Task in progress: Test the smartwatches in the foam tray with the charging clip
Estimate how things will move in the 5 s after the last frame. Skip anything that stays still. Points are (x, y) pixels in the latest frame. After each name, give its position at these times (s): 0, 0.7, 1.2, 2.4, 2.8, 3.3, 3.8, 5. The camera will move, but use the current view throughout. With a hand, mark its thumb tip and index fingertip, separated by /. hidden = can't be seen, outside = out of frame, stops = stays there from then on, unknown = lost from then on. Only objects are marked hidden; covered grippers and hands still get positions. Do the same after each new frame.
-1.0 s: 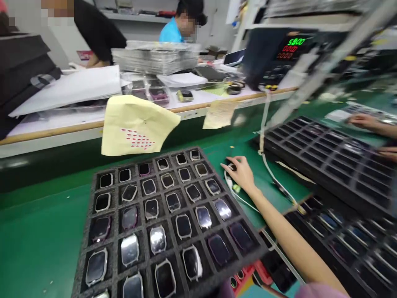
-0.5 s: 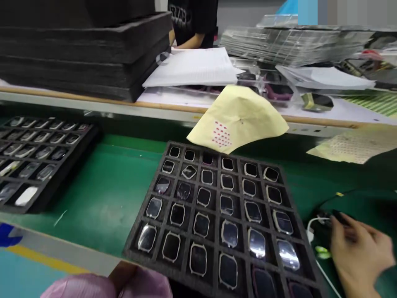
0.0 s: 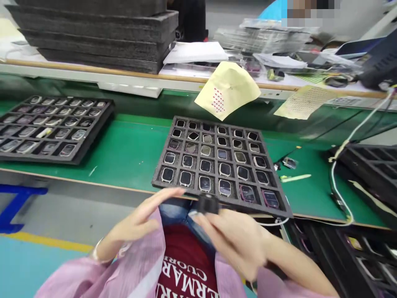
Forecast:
black charging clip with white cable: (208, 204) (160, 179) (180, 112) (186, 134) (186, 136) (186, 134) (184, 138) hidden
silver smartwatch: (181, 123) (181, 123) (181, 123) (182, 129) (190, 131) (194, 128) (196, 138) (215, 137)
left hand: (159, 223)/(178, 197) (160, 186)/(175, 174) (185, 115)/(190, 115) (192, 137)/(190, 139) (192, 137)/(193, 140) (192, 137)/(193, 137) (194, 141)/(194, 139) unknown
right hand: (208, 220)/(195, 211) (229, 195)/(221, 182) (316, 181)/(301, 175) (181, 131)/(181, 128) (191, 134)/(187, 127) (195, 126)/(193, 124) (199, 138)/(194, 135) (226, 137)/(210, 138)

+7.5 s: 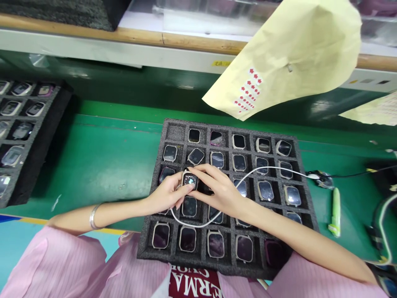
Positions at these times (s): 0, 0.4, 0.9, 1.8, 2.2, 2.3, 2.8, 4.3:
silver smartwatch: (190, 180) (190, 181) (188, 130) (179, 133) stops
silver smartwatch: (194, 135) (194, 135) (194, 135) (195, 174) (190, 179) (190, 181) (190, 184) (190, 185)
left hand: (196, 184)/(195, 182) (196, 184)/(195, 182) (200, 193)/(194, 181) (201, 194)/(197, 179) (199, 186)/(193, 182) (198, 187)/(193, 184) (197, 190)/(194, 188) (198, 191)/(192, 189)
right hand: (191, 190)/(187, 170) (191, 189)/(187, 170) (183, 141)/(186, 131) (197, 181)/(192, 166) (192, 190)/(186, 173) (192, 191)/(186, 173) (192, 197)/(187, 175) (190, 196)/(188, 175)

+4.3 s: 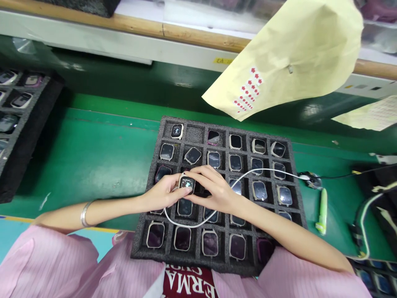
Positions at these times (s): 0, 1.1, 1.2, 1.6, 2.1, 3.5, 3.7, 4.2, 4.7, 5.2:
black charging clip with white cable: hidden hidden hidden (185, 178) (206, 180) hidden hidden (206, 182) (226, 182) (219, 185)
silver smartwatch: (187, 184) (187, 182) (187, 182) (192, 172) (198, 135) stops
purple smartwatch: (213, 137) (213, 137) (213, 137) (213, 137) (218, 138) (202, 183) (199, 184) (230, 148) (218, 142) (218, 142)
silver smartwatch: (235, 141) (235, 141) (235, 141) (235, 141) (235, 141) (235, 141) (235, 141) (235, 141) (236, 145) (229, 182)
left hand: (194, 190)/(188, 188) (194, 186)/(193, 183) (194, 186)/(192, 183) (197, 192)/(194, 180) (218, 193)/(212, 189) (211, 190)/(207, 185) (208, 192)/(204, 185) (222, 197)/(215, 185) (235, 196)/(230, 189) (238, 202)/(229, 189)
right hand: (186, 195)/(184, 174) (186, 194)/(184, 172) (187, 195)/(184, 172) (191, 180)/(190, 161) (212, 144)/(215, 134) (201, 194)/(205, 176) (198, 195)/(201, 176) (222, 160)/(225, 147) (236, 152)/(233, 140) (232, 190)/(227, 174)

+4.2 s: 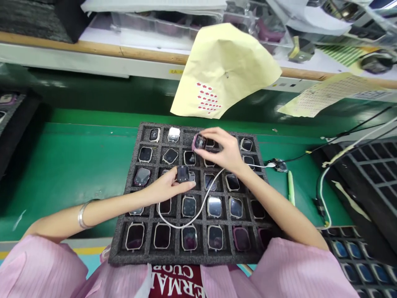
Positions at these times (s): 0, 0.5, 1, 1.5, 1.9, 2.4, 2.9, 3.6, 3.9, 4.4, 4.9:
black charging clip with white cable: (182, 174) (201, 172) (195, 175) hidden hidden hidden (200, 173) (214, 175) hidden hidden hidden
silver smartwatch: (211, 142) (210, 140) (203, 170) (200, 174) (201, 176) (202, 177) (216, 139) stops
silver smartwatch: (230, 141) (230, 141) (230, 141) (230, 141) (230, 141) (230, 141) (231, 147) (235, 159) (216, 178) stops
left hand: (196, 184)/(192, 176) (209, 182)/(205, 178) (210, 187)/(204, 178) (208, 178)/(202, 177) (207, 181)/(204, 178) (207, 181)/(203, 179) (209, 183)/(206, 176) (224, 195)/(219, 182) (226, 188)/(216, 185) (224, 186)/(214, 187) (223, 187)/(217, 185)
right hand: (194, 153)/(195, 141) (210, 146)/(206, 136) (205, 177)/(199, 164) (199, 182)/(195, 166) (200, 184)/(198, 167) (198, 185)/(197, 168) (214, 145)/(214, 131) (231, 166)/(232, 152) (212, 187)/(210, 173) stops

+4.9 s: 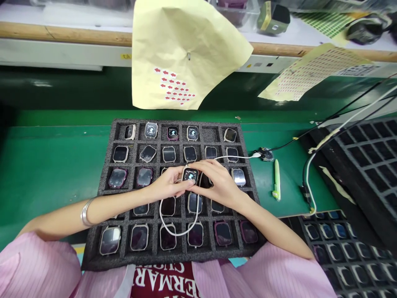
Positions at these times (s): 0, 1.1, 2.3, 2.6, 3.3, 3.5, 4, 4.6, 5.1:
black charging clip with white cable: hidden (192, 173) (183, 178) (181, 176) (183, 182) (184, 182) (185, 174) hidden hidden
silver smartwatch: (190, 175) (211, 135) stops
silver smartwatch: (230, 135) (232, 134) (202, 186) (202, 186) (194, 207) (194, 201) (204, 174) (185, 177) (186, 176)
left hand: (197, 181)/(194, 180) (201, 193)/(197, 179) (197, 190)/(196, 182) (195, 187)/(194, 180) (195, 215)/(190, 178) (198, 206)/(192, 176) (191, 195)/(191, 177) (193, 189)/(194, 179) (194, 181)/(185, 187)
right hand: (188, 185)/(187, 168) (224, 141)/(230, 132) (205, 190)/(197, 179) (205, 185)/(195, 181) (203, 228)/(187, 195) (204, 209)/(186, 193) (206, 177)/(200, 166) (187, 184)/(181, 170) (182, 190)/(181, 167)

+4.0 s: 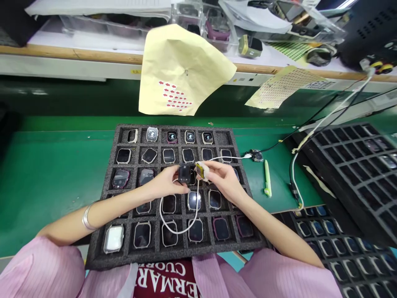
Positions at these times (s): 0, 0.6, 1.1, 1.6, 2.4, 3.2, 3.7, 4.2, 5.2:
black charging clip with white cable: (185, 173) hidden hidden (182, 186) (173, 174) (184, 194) (184, 179) (180, 187) hidden
silver smartwatch: (202, 171) (184, 175) (185, 174) (180, 176) (182, 170) (217, 139) stops
silver smartwatch: (226, 156) (226, 156) (226, 156) (226, 156) (226, 156) (226, 156) (222, 157) (186, 181) (183, 186)
left hand: (191, 191)/(190, 176) (192, 185)/(193, 177) (193, 178)/(185, 184) (184, 184)/(186, 189) (182, 185)/(182, 177) (192, 204)/(184, 205) (191, 198)/(187, 188) (192, 198)/(190, 185) (190, 192)/(184, 195)
right hand: (204, 173)/(197, 164) (186, 181)/(181, 169) (182, 186)/(181, 166) (188, 179)/(181, 168) (182, 173)/(181, 162) (234, 163)/(230, 161) (218, 161)/(219, 151) (182, 189)/(180, 175) (181, 199)/(180, 179)

